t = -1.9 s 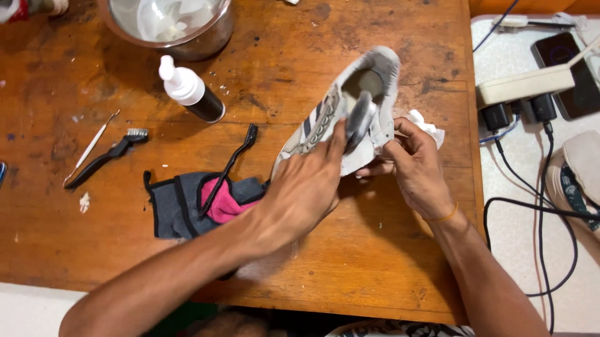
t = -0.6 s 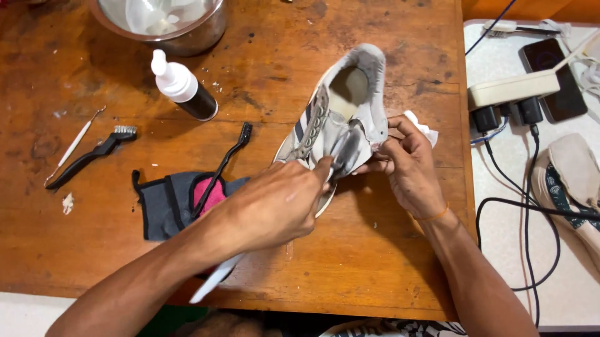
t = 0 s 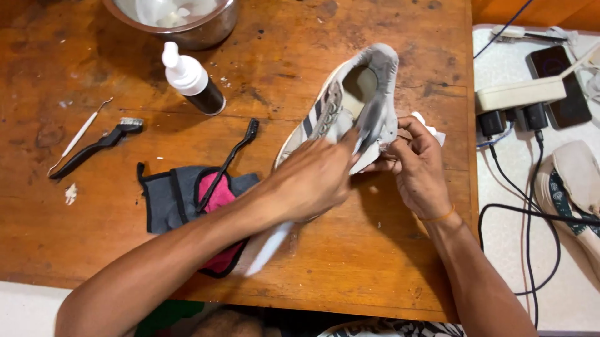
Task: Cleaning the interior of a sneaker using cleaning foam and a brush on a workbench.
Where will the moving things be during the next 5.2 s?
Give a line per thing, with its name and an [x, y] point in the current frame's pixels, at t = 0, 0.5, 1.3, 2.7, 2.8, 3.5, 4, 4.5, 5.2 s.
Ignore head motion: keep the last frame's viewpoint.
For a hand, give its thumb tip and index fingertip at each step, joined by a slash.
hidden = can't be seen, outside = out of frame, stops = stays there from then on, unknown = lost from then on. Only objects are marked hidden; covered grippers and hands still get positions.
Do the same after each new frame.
long white-handled scrub brush: [360, 140] [344, 164] [365, 154] [333, 166] [347, 176] [367, 144] [356, 114] [364, 114] [365, 129]
left hand: [348, 177]/[352, 159] [314, 200]/[334, 170] [324, 208]/[347, 152] [324, 182]/[342, 153] [332, 197]/[348, 162] [339, 183]/[341, 141] [344, 173]/[354, 129] [355, 175]/[361, 135] [345, 193]/[356, 147]
right hand: [384, 144]/[384, 127] [383, 148]/[382, 127] [388, 145]/[387, 128] [386, 135]/[388, 143] [390, 134]/[389, 143] [394, 143]/[395, 144] [378, 143]/[371, 122] [382, 146]/[375, 111] [377, 147]/[376, 108]

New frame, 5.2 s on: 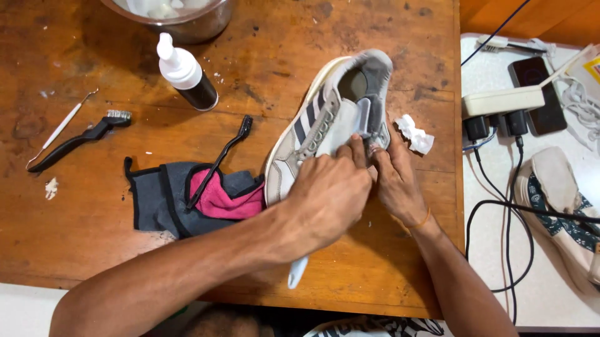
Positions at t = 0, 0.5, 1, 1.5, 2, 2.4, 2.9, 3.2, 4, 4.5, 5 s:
grey and white striped sneaker: [330, 129] [322, 126] [332, 129] [332, 118] [330, 126] [327, 133] [329, 140] [324, 150] [327, 144] stops
long white-handled scrub brush: [362, 129] [357, 107] [365, 123] [354, 108] [362, 119] [356, 148] [338, 175] [277, 131] [248, 129] [247, 115] [224, 158]
crumpled white tissue: [414, 135] [414, 135] [414, 135] [414, 135] [414, 135] [414, 135] [414, 135] [414, 135] [414, 135] [416, 134] [395, 137]
left hand: [342, 192]/[353, 148] [350, 165]/[352, 121] [335, 173]/[354, 130] [330, 163]/[347, 121] [328, 174]/[351, 134] [316, 212]/[344, 170] [307, 206]/[315, 209] [286, 142]/[292, 108] [247, 138]/[251, 114] [244, 142]/[242, 117] [304, 151]/[337, 136]
right hand: [372, 147]/[373, 109] [368, 151]/[368, 103] [367, 156]/[363, 112] [355, 152]/[361, 115] [373, 146]/[368, 126] [379, 141]/[371, 119] [379, 142]/[377, 123] [377, 140]/[377, 125] [448, 117]/[447, 103] [426, 146]/[418, 126] [413, 148]/[417, 133]

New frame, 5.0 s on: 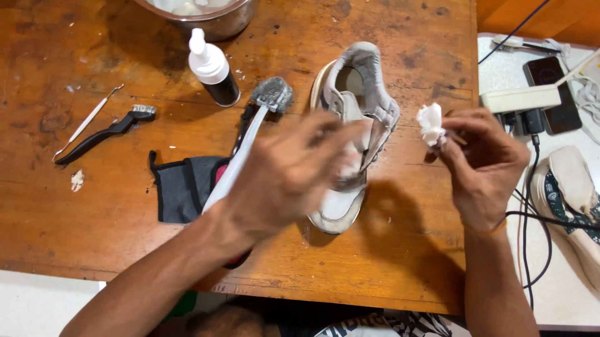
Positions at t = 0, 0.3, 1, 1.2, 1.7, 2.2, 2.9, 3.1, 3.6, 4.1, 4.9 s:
grey and white striped sneaker: [356, 122] [356, 122] [365, 107] [344, 105] [352, 115] [339, 104] [355, 169] [359, 158] [357, 147] [360, 148] [345, 185]
crumpled white tissue: [431, 124] [401, 106] [380, 125] [385, 126] [391, 134] [394, 120] [381, 114] [379, 86] [377, 86] [376, 86] [411, 120]
left hand: [330, 141]/[366, 125] [373, 118]/[420, 96] [358, 130]/[374, 126] [368, 129]/[386, 120] [377, 138]/[391, 144] [382, 128]/[394, 129] [362, 120]/[375, 126] [359, 105]/[364, 103] [364, 108]/[368, 108] [363, 97]/[365, 99] [385, 127]/[400, 126]
right hand: [437, 139]/[441, 124] [424, 132]/[419, 120] [394, 134]/[385, 133] [401, 139]/[391, 136] [408, 143]/[394, 143] [404, 135]/[390, 139] [392, 135]/[393, 116] [381, 139]/[390, 107] [381, 131]/[386, 97] [386, 134]/[387, 100] [387, 152]/[378, 130]

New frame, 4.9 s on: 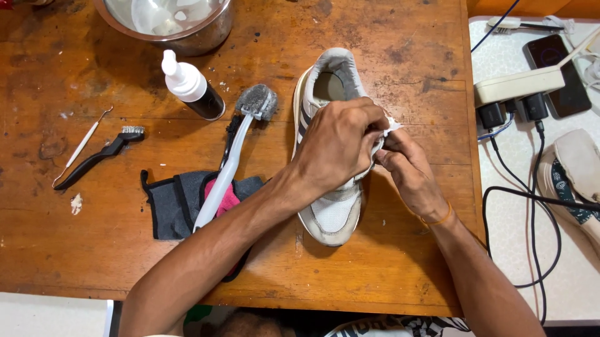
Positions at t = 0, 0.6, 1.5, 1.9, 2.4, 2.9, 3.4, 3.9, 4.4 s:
grey and white striped sneaker: [336, 192] [335, 120] [351, 156] [351, 156] [343, 157] [343, 166] [340, 174] [352, 178] [415, 126]
crumpled white tissue: [390, 126] [378, 153] [341, 126] [322, 115] [315, 79] [333, 84] [335, 76] [364, 61] outside
left hand: [370, 131]/[386, 129] [355, 160]/[371, 159] [332, 130]/[336, 123] [314, 116]/[320, 105] [348, 122]/[335, 95] [366, 130]/[340, 124] [357, 136]/[347, 129] [379, 139]/[366, 134] [457, 47]/[435, 53]
right hand: [379, 154]/[368, 132] [383, 153]/[379, 100] [390, 141]/[398, 100] [400, 139]/[400, 109] [390, 141]/[380, 119] [404, 145]/[404, 107] [440, 107]/[396, 99] [466, 115]/[358, 111] [460, 95]/[415, 71]

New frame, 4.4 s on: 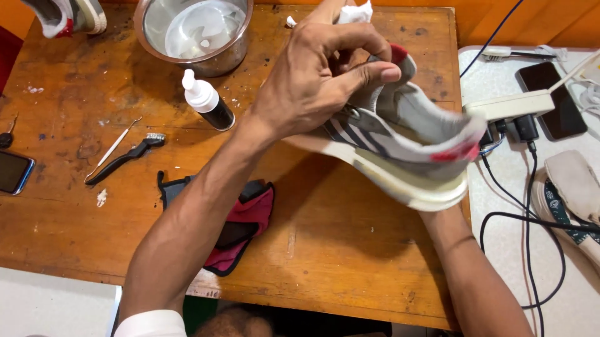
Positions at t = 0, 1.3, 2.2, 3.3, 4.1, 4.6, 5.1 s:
grey and white striped sneaker: [394, 140] [359, 111] [375, 129] [375, 145] [348, 151] [328, 149] [333, 151]
crumpled white tissue: [355, 13] [305, 112] [308, 125] [355, 119] [283, 132] [276, 141] [288, 135]
left hand: [398, 70]/[385, 75] [320, 140]/[296, 147] [318, 127]/[332, 100] [349, 126]/[349, 109] [286, 132]/[288, 115] [279, 143]/[283, 127] [296, 141]/[293, 124]
right hand: [432, 113]/[394, 93] [369, 164]/[378, 110] [369, 167]/[372, 136] [397, 159]/[407, 168] [371, 138]/[375, 120] [305, 182]/[333, 131] [333, 158]/[339, 170]

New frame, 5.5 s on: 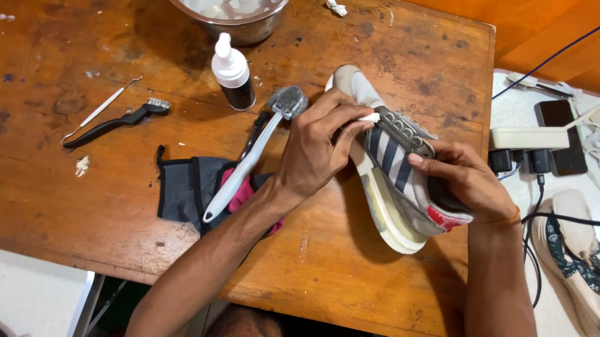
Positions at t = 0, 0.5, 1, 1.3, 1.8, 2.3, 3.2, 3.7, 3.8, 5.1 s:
grey and white striped sneaker: [392, 157] [395, 157] [397, 154] [396, 158] [397, 159] [402, 164] [413, 165] [413, 171] [411, 171] [394, 158]
crumpled white tissue: [370, 118] [370, 125] [387, 117] [379, 129] [387, 151] [416, 134] [421, 152] [424, 162] [433, 149] [393, 116]
left hand: [371, 124]/[372, 109] [367, 134]/[373, 112] [381, 125]/[391, 104] [375, 128]/[383, 117] [372, 153]/[385, 142] [409, 138]/[413, 136] [410, 161]/[418, 156] [412, 166]/[417, 166] [424, 151]/[428, 150] [395, 118]/[394, 112]
right hand: [410, 161]/[407, 168] [415, 157]/[411, 163] [412, 153]/[406, 161] [410, 156]/[406, 161] [415, 155]/[406, 159] [415, 159]/[400, 158] [427, 146]/[409, 154] [426, 139]/[399, 140] [429, 137]/[401, 133] [421, 136]/[401, 143]

